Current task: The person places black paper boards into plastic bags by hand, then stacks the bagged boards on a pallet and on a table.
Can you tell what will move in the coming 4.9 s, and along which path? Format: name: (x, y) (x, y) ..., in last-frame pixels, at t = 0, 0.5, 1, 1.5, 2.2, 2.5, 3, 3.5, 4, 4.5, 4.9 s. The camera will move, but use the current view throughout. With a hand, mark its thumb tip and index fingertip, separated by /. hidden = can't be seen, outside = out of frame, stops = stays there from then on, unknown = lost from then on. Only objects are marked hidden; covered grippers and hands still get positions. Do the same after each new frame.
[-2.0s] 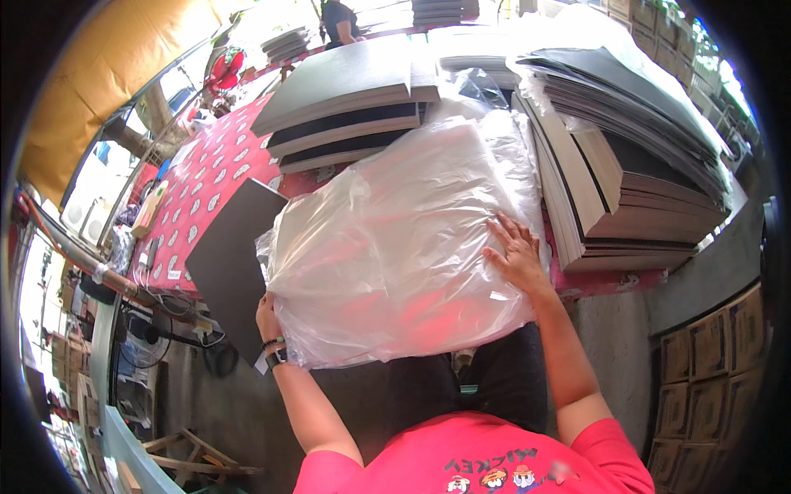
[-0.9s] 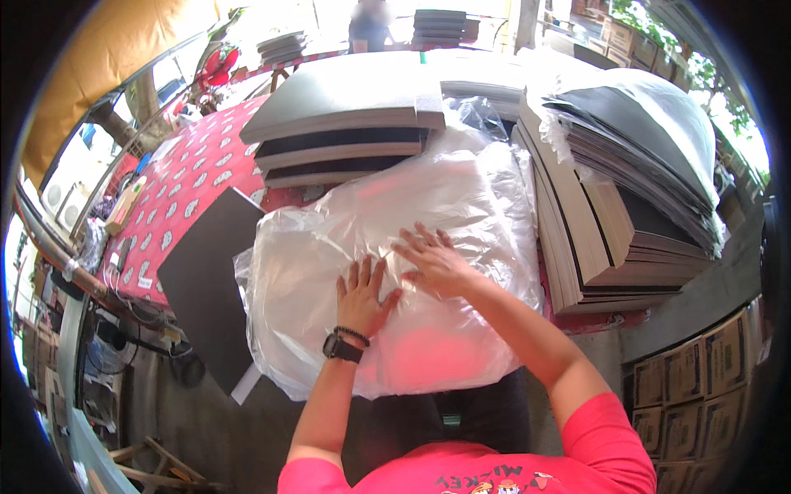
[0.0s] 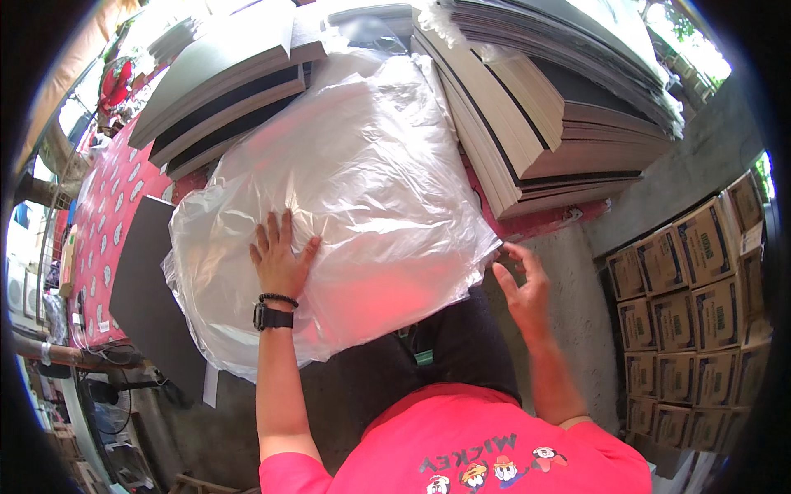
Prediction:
bunch of clear plastic bags: (340, 228) (336, 229) (312, 229) (311, 222) (285, 226) (277, 220) (285, 235) (277, 235) (259, 237) (277, 236) (272, 242)
clear plastic bag: hidden hidden hidden (368, 8) (368, 8) (354, 30) (442, 134) (562, 211) (530, 277) (600, 286) (472, 315)
left hand: (316, 240)/(285, 213) (312, 240)/(282, 212) (405, 270)/(398, 257) (408, 273)/(405, 260) (382, 250)/(364, 239) (372, 258)/(365, 245) (368, 249)/(351, 230) (346, 227)/(347, 222) (318, 242)/(338, 236) (331, 221)/(354, 225) (329, 227)/(357, 232)
right hand: (493, 271)/(510, 246) (485, 237)/(488, 232) (422, 281)/(423, 261) (404, 280)/(402, 258) (351, 68)/(363, 37) (340, 54)/(342, 49) (548, 155)/(539, 147) (694, 220)/(687, 209) (691, 232)/(692, 217) (718, 333)/(729, 293) (434, 325)/(429, 307)

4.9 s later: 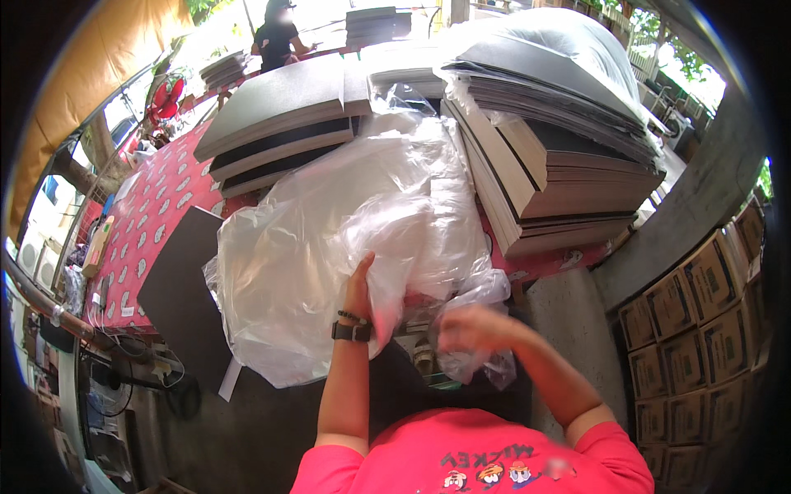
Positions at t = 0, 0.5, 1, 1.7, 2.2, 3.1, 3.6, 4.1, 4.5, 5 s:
bunch of clear plastic bags: (315, 259) (316, 256) (339, 273) (347, 281) (605, 290) (593, 291) (584, 215) (523, 234) (500, 244) (525, 243)
clear plastic bag: (478, 327) (466, 326) (490, 349) (489, 319) (647, 326) (630, 281) (631, 228) (601, 184) (621, 206) (627, 262)
left hand: (365, 254)/(387, 263) (392, 273)/(384, 266) (415, 331)/(420, 325) (421, 353)/(430, 346) (522, 305)/(530, 272) (535, 313)/(543, 295) (574, 237)/(575, 227) (512, 161)/(509, 160) (493, 148)/(477, 132) (494, 173)/(475, 172)
right hand: (446, 345)/(444, 331) (417, 320)/(397, 279) (460, 284)/(437, 248) (455, 301)/(442, 291) (630, 308)/(635, 294) (559, 200)/(575, 163) (571, 176)/(594, 164) (574, 165)/(600, 159) (566, 195)/(581, 182) (647, 293)/(648, 290)

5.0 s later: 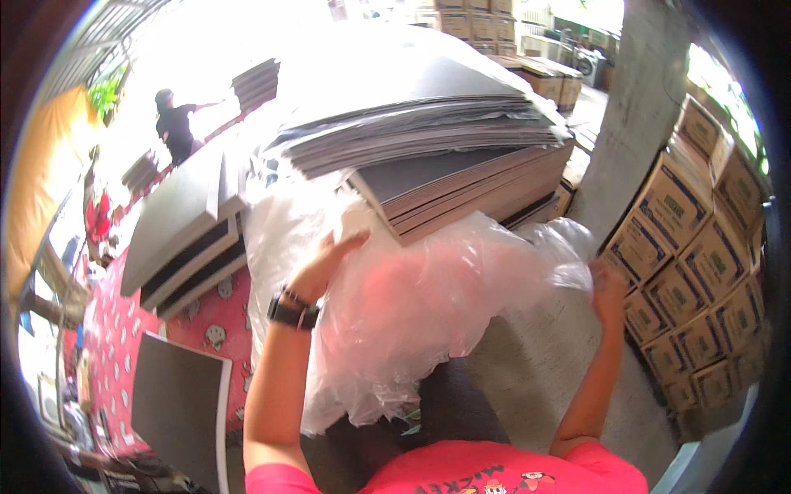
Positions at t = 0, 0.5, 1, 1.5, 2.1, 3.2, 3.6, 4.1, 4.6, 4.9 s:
bunch of clear plastic bags: (414, 303) (427, 294) (424, 274) (417, 296) stops
clear plastic bag: (562, 253) (507, 327) (540, 325) (368, 419) (276, 430) (297, 373) (311, 357) (313, 331) (245, 419) (211, 428)
white-faced paper board: (224, 420) (224, 420) (224, 420) (224, 420) (224, 420) (224, 420) (224, 420) (224, 420) (224, 420) (254, 422)
left hand: (362, 237)/(354, 234) (349, 264)/(354, 263) (440, 332)/(448, 304) (333, 414)/(337, 409) (248, 431)/(226, 420) (245, 389)/(220, 364) (297, 366)/(296, 383) (302, 331)/(289, 354) (226, 408)/(229, 410) (204, 476)/(198, 486)
right hand: (598, 273)/(599, 269) (516, 299)/(517, 291) (546, 351)/(545, 352) (378, 377)/(372, 357) (284, 383)/(277, 374) (339, 277)/(324, 268) (319, 247)/(295, 251) (319, 255)/(303, 247) (217, 350)/(232, 364) (192, 380)/(206, 388)

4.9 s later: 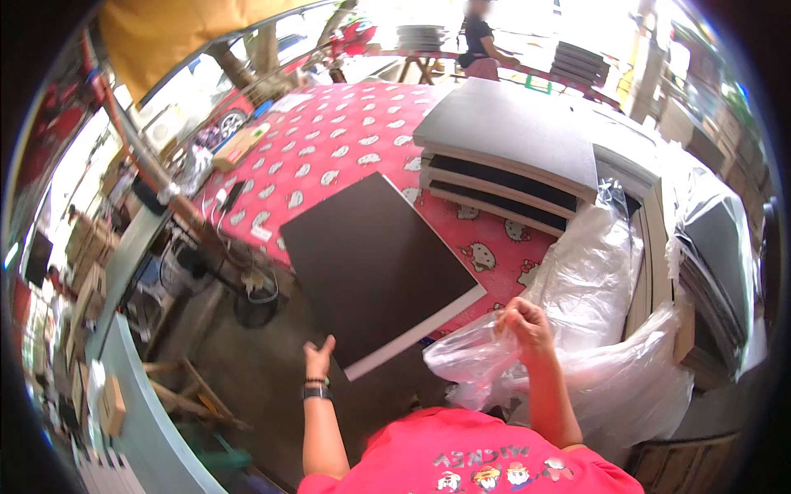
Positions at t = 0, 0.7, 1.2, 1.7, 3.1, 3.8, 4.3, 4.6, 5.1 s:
clear plastic bag: (476, 356) (430, 259) (354, 232) (459, 266) (342, 184) (325, 183) (317, 178) (303, 210) (316, 240)
black paper board: (374, 269) (358, 240) (358, 240) (358, 240) (358, 240) (333, 248) (327, 226) (319, 244) (317, 265)
white-faced paper board: (417, 332) (378, 229) stops
left hand: (327, 337)/(307, 338) (371, 257)/(373, 249) (286, 251)/(293, 259) (311, 210)/(332, 226) (294, 210)/(296, 203) (280, 198)/(279, 198) (260, 234)/(263, 236) (243, 302)/(246, 305) (265, 360)/(268, 363)
right hand: (507, 313)/(503, 324) (364, 243)/(373, 246) (491, 238)/(474, 233) (593, 349)/(584, 330) (402, 170)/(403, 167) (386, 173)/(389, 171) (394, 164)/(390, 167) (380, 243)/(379, 249) (412, 299)/(417, 301)

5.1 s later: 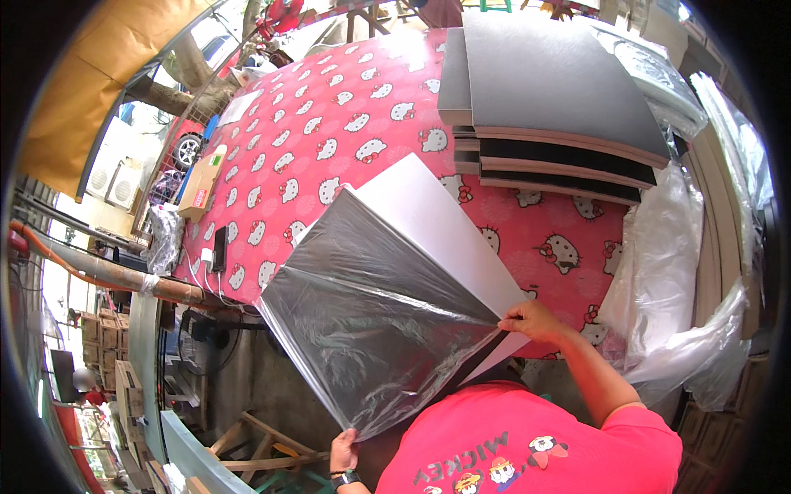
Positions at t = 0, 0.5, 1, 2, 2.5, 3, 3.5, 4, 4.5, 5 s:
clear plastic bag: (371, 315) (356, 324) (357, 333) hidden (756, 182) hidden hidden hidden hidden hidden
black paper board: (371, 321) (361, 331) (357, 332) hidden hidden hidden hidden hidden hidden hidden
white-faced paper board: (439, 241) (439, 241) (439, 241) (439, 241) (439, 241) (407, 275) (335, 304) (260, 331) (339, 292) (406, 267)
left hand: (350, 431)/(353, 431) (350, 443)/(334, 428) (318, 449)/(322, 435) (529, 338)/(532, 312) (510, 328)/(507, 307) (359, 350)/(350, 351) (301, 411)/(290, 396) (275, 466)/(246, 456) (297, 393)/(277, 372) (353, 293)/(339, 278)
right hand: (502, 328)/(505, 324) (473, 329)/(472, 319) (515, 348)/(519, 345) unknown

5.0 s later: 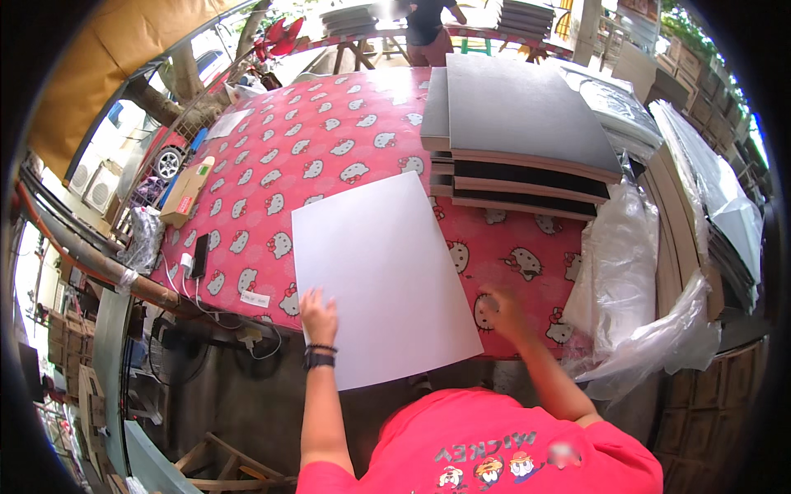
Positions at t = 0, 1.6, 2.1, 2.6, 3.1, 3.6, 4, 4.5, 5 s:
clear plastic bag: hidden (633, 355) (591, 356) (547, 333) (496, 311) (494, 312) (449, 323) (442, 332) (442, 326)
black paper board: (525, 109) (525, 109) (525, 109) (525, 109) (525, 109) (525, 109) (524, 108) (525, 107) (655, 74)
left hand: (331, 302)/(318, 286) (606, 323)/(621, 300) (587, 333)/(588, 314) (493, 301)/(495, 297) (434, 309)/(445, 302) (487, 331)/(495, 317) (419, 337)/(424, 331) (413, 339)/(413, 335) (416, 329)/(416, 324)
right hand: (483, 306)/(483, 291) (631, 372)/(628, 364) (606, 334)/(609, 315) (546, 301)/(547, 291) (548, 275)/(546, 264) (496, 272)/(488, 258) (516, 162)/(522, 144) (523, 146)/(521, 135) unknown

